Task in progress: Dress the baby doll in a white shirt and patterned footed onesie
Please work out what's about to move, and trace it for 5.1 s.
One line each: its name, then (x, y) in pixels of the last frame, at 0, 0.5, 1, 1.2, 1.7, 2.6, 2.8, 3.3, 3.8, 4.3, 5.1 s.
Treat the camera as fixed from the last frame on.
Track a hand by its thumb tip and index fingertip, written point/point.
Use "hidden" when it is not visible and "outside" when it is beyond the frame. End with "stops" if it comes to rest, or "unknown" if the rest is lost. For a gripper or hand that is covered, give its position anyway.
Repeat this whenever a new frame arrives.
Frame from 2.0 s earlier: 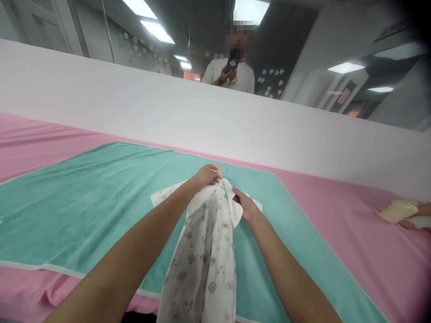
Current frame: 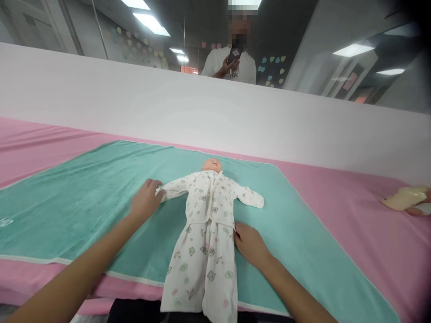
left hand: (165, 192)/(165, 189) (182, 216)/(181, 222) (200, 178)/(200, 179) (212, 172)/(210, 174) (208, 169)/(206, 170) (212, 170)/(210, 174) (212, 170)/(210, 173) (212, 171)/(210, 173) (211, 172)/(209, 174) (211, 172)/(209, 176) (214, 169)/(211, 174)
right hand: (235, 230)/(235, 238) (229, 230)/(229, 238) (223, 179)/(227, 188) (214, 170)/(218, 177) (212, 173)/(214, 177) (217, 168)/(217, 172) stops

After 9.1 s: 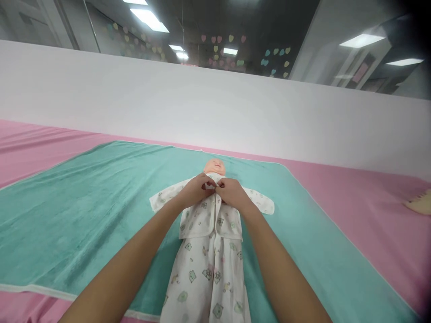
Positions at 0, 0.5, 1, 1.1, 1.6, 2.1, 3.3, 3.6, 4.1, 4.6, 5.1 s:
left hand: (213, 189)/(215, 187) (215, 184)/(214, 187) (218, 184)/(215, 187) (217, 184)/(214, 187) (219, 185)/(214, 190) (215, 186)/(216, 181) (211, 205)/(212, 208) (213, 209)/(215, 209) (215, 206)/(217, 207) stops
right hand: (218, 189)/(221, 193) (222, 183)/(222, 186) (222, 182)/(220, 188) (222, 184)/(220, 188) (217, 189)/(218, 189) (221, 186)/(220, 184) (217, 210)/(220, 210) (225, 209)/(228, 216) (222, 206)/(220, 214) (222, 207)/(220, 215) (219, 212)/(219, 212)

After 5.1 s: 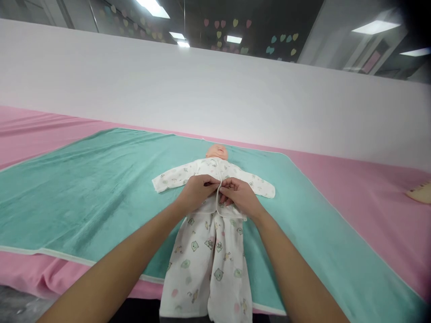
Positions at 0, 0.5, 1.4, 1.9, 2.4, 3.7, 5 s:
white printed baby pants: (208, 266) (208, 266) (208, 266) (208, 266) (208, 266) (208, 249) (220, 269)
left hand: (218, 184)/(222, 187) (216, 187)/(218, 184) (175, 167)/(174, 166) (165, 173)/(157, 176) (153, 167)/(149, 162) (180, 315)/(202, 294) outside/(221, 307)
right hand: (222, 188)/(221, 189) (221, 185)/(220, 191) (255, 181)/(259, 181) (268, 186)/(272, 187) (278, 184)/(276, 182) (235, 320)/(229, 290) outside

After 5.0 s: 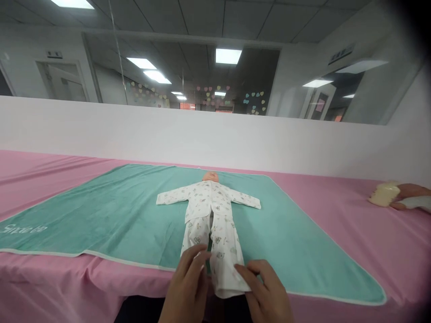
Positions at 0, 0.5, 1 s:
white printed baby pants: (212, 249) (211, 254) (206, 256)
left hand: (201, 270)/(211, 255) (211, 252)/(218, 249) (187, 224)/(192, 217)

